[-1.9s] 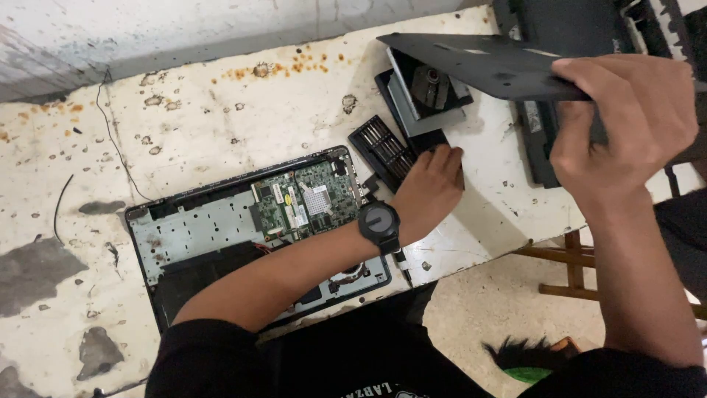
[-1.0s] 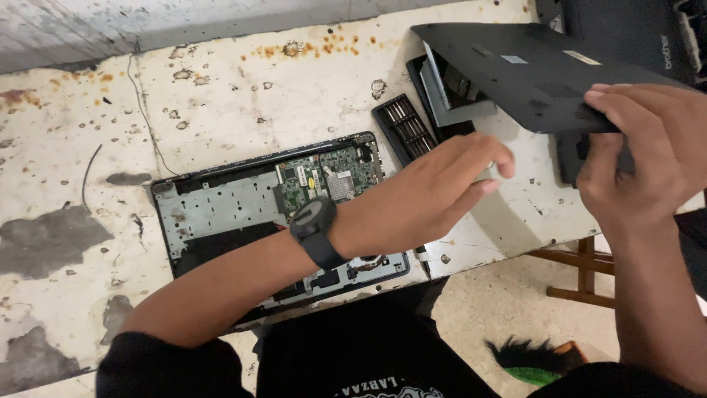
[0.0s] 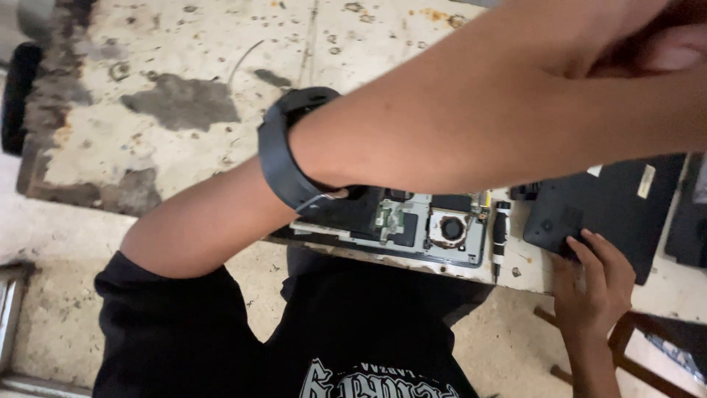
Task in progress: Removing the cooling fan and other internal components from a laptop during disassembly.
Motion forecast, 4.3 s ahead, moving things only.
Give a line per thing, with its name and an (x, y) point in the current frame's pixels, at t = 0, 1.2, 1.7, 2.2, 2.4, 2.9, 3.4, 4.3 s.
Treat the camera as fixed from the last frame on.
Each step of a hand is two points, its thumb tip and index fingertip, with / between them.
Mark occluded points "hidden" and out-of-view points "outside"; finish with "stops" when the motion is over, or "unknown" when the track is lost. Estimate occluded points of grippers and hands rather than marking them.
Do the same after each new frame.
black laptop bottom cover: (605, 205) (411, 189) stops
black laptop speaker with wire: hidden hidden (324, 246) (282, 236) (281, 237) (278, 228) (280, 228) (274, 227)
left hand: (648, 73)/(641, 88) (198, 195)/(254, 182) (300, 248)/(304, 249) (265, 227)/(266, 209) (270, 224)/(267, 203) (269, 218)/(267, 197) (274, 218)/(266, 198) (267, 211)/(269, 196)
right hand: (567, 251)/(572, 242) (352, 218)/(356, 203) (316, 283)/(303, 281) (321, 265)/(320, 239) (324, 258)/(324, 238) (331, 252)/(330, 237) stops

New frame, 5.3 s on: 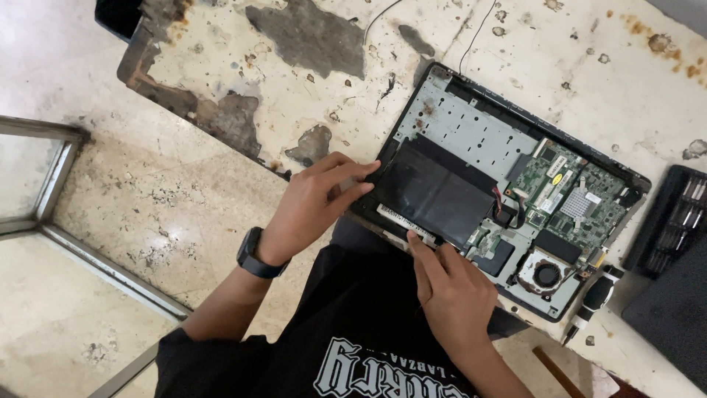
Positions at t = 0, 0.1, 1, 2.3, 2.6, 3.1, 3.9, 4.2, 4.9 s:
black laptop speaker with wire: hidden hidden hidden hidden hidden hidden (568, 380) (552, 393) (588, 346)
left hand: (366, 187)/(379, 165) (369, 197)/(380, 164) (372, 205)/(380, 163) (378, 207)/(379, 167) (378, 207)/(379, 167) (379, 207)/(379, 165) (550, 396)/outside outside (541, 361)/(535, 344)
right hand: (416, 249)/(410, 235) (414, 248)/(412, 241) (424, 249)/(429, 240) (471, 174)/(479, 160) (474, 164)/(476, 156) (470, 172)/(467, 155) (525, 356)/(537, 339) (521, 388)/(514, 341) (611, 317)/(623, 259)

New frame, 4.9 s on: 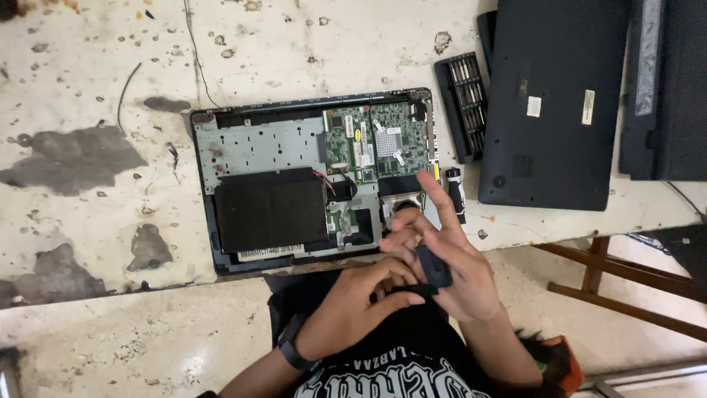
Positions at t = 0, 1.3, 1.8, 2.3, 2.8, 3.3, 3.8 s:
black laptop speaker with wire: (433, 266) (468, 262) (460, 257) (466, 230) (445, 209) stops
left hand: (419, 299)/(414, 285) (413, 252)/(431, 238) (399, 239)/(416, 240) (399, 243)/(420, 226) (393, 246)/(405, 212) stops
right hand: (428, 234)/(421, 176) (456, 264)/(449, 230) (441, 254)/(444, 243) (449, 225)/(451, 216) (438, 205)/(436, 197) (433, 196)/(430, 196) (430, 193)/(427, 194)

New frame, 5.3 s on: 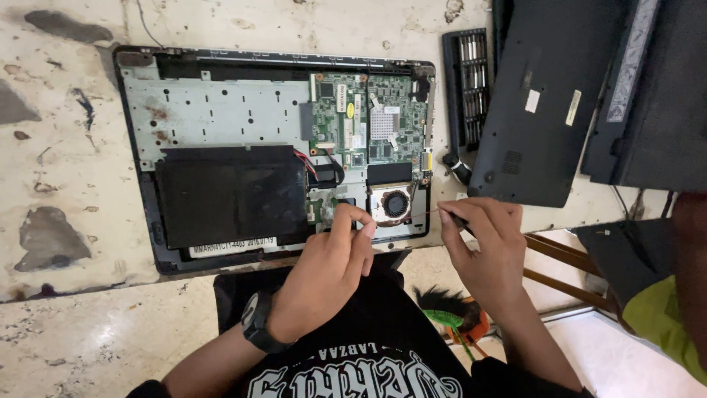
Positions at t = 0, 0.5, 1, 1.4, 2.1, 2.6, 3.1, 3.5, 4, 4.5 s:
black laptop speaker with wire: (460, 221) (451, 212) (435, 205) (434, 202) (433, 202) (428, 204) stops
left hand: (372, 235)/(372, 233) (371, 236)/(371, 237) (384, 247)/(383, 241) (385, 246)/(382, 241) (383, 245)/(382, 236) (383, 243)/(385, 234) (382, 244)/(385, 233) (383, 245)/(391, 223) (381, 248)/(397, 215) (383, 246)/(394, 213)
right hand: (442, 213)/(442, 205) (435, 203)/(434, 199) (430, 189)/(425, 188) (431, 185)/(424, 189) (428, 186)/(425, 190) (423, 189)/(421, 189) (425, 189)/(424, 189) (426, 188)/(424, 189) (425, 187)/(421, 187) (416, 189)/(422, 187)

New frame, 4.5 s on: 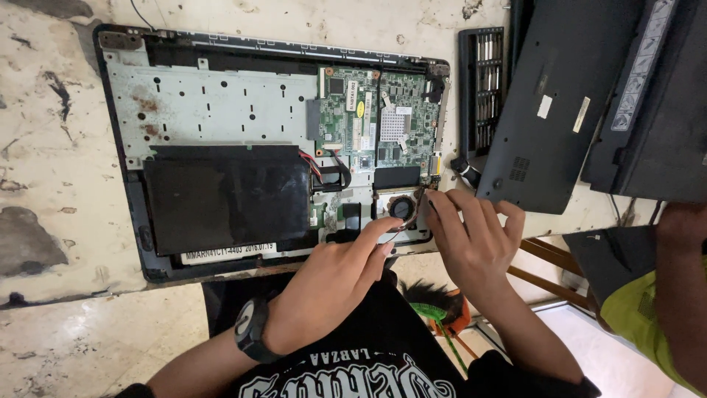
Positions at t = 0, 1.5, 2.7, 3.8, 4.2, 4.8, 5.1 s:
black laptop speaker with wire: (435, 210) (453, 221) (436, 295) (466, 249) (456, 228) (444, 219) (442, 218)
left hand: (390, 254)/(402, 219) (390, 255)/(405, 227) (426, 270)/(431, 243) (433, 255)/(434, 248) (423, 235)/(422, 225) (415, 231)/(417, 218) (413, 231)/(414, 218)
right hand: (425, 194)/(432, 193) (442, 204)/(444, 202) (435, 266)/(429, 244) (454, 241)/(452, 234) (444, 216)/(445, 210) (432, 200)/(434, 193) (433, 200)/(434, 193)

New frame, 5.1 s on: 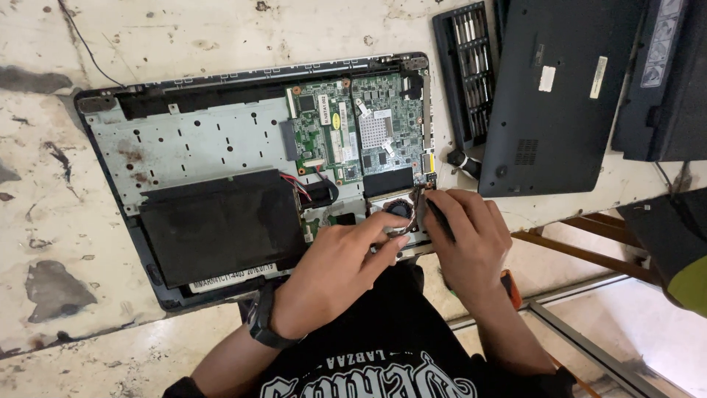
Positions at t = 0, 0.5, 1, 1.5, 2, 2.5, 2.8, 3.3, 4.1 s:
black laptop speaker with wire: (441, 219) (434, 217) (437, 212) (441, 210) (446, 211) (462, 215) (434, 223) (430, 220) (430, 216)
left hand: (404, 241)/(409, 223) (402, 243)/(409, 224) (401, 243)/(409, 220) (403, 241)/(409, 214) (404, 240)/(410, 210) (418, 276)/(421, 251) (400, 272)/(401, 233) (400, 270)/(400, 235) (396, 259)/(403, 233)
right hand: (430, 201)/(430, 194) (429, 201)/(428, 195) (425, 200)/(428, 192) (435, 195)/(427, 185) (435, 204)/(438, 187) (448, 220)/(450, 198) (445, 237)/(443, 201) (447, 230)/(458, 217) (437, 230)/(441, 203)

